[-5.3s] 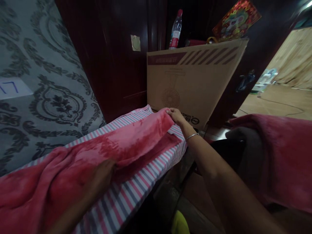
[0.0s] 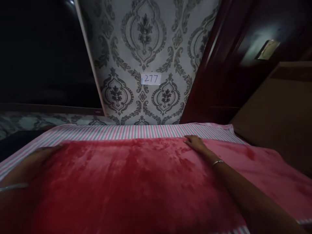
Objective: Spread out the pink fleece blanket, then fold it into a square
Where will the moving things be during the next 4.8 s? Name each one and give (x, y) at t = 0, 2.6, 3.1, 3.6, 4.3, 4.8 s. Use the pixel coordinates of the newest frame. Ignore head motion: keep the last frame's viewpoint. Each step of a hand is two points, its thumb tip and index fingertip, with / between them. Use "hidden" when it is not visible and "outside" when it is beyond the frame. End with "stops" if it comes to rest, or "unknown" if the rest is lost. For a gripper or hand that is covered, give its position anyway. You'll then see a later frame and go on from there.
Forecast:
pink fleece blanket: (156, 182) (149, 164) (143, 171) (142, 179) (143, 173) (142, 175)
right hand: (185, 141)/(184, 139) (201, 186)/(193, 177) (217, 195)/(201, 185) (213, 194)/(203, 188) (218, 193)/(206, 177) (214, 201)/(203, 185)

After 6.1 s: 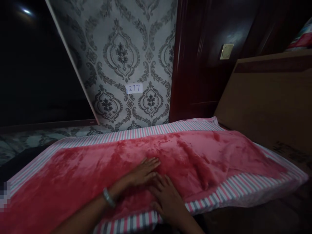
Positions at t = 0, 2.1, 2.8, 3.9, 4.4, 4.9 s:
pink fleece blanket: (139, 166) (159, 163) (150, 166) (133, 165) (131, 160) (117, 163)
right hand: (152, 206)/(145, 185) (123, 147)/(122, 142) (98, 183)/(92, 176) (76, 192)/(66, 187) (96, 152)/(95, 148) (39, 213)/(23, 212)

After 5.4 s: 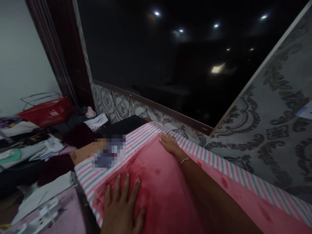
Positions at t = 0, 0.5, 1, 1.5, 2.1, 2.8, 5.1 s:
pink fleece blanket: (236, 208) outside outside (257, 233) outside outside outside
left hand: (136, 204)/(139, 181) (139, 197)/(138, 177) unknown
right hand: (160, 139)/(158, 134) (169, 190)/(163, 171) outside unknown

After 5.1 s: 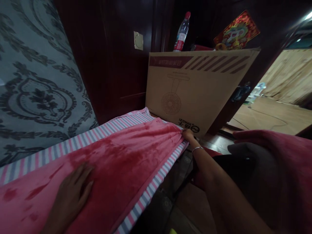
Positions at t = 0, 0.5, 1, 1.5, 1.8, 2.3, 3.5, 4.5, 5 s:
pink fleece blanket: (73, 192) (66, 196) (67, 198) (76, 187) (99, 172) (127, 157) (133, 152) (135, 158) (127, 159)
left hand: (89, 183)/(92, 171) (126, 195)/(128, 197) (132, 194)/(131, 201) (130, 199)/(133, 197) (135, 130)/(136, 133) (149, 124)/(147, 124) (148, 113)/(149, 113) (144, 117)/(143, 119) (139, 121)/(137, 122)
right hand: (179, 131)/(181, 131) (185, 132)/(183, 132) (184, 134)/(183, 134) (159, 149)/(165, 138) (161, 147)/(167, 139) (165, 141)/(172, 135) (165, 140)/(172, 135) unknown

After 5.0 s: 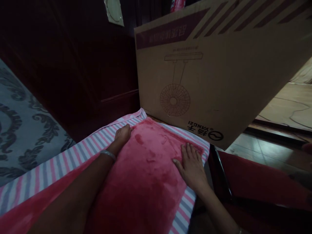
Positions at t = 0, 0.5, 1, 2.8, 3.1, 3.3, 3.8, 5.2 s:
pink fleece blanket: (115, 198) (94, 216) (98, 215) (114, 200) (115, 199) (115, 204) outside (80, 230)
left hand: (132, 130)/(130, 131) (117, 138)/(116, 143) (114, 138)/(114, 141) (115, 142)/(114, 144) (115, 142)/(115, 144) (115, 143)/(114, 144) (103, 153)/(103, 157) (61, 183)/(61, 188)
right hand: (173, 158)/(181, 146) (176, 156)/(181, 144) (183, 140)/(184, 137) (157, 127)/(159, 128) (161, 128)/(166, 131) (166, 132)/(170, 133) (165, 133)/(170, 135) (146, 124)/(148, 124)

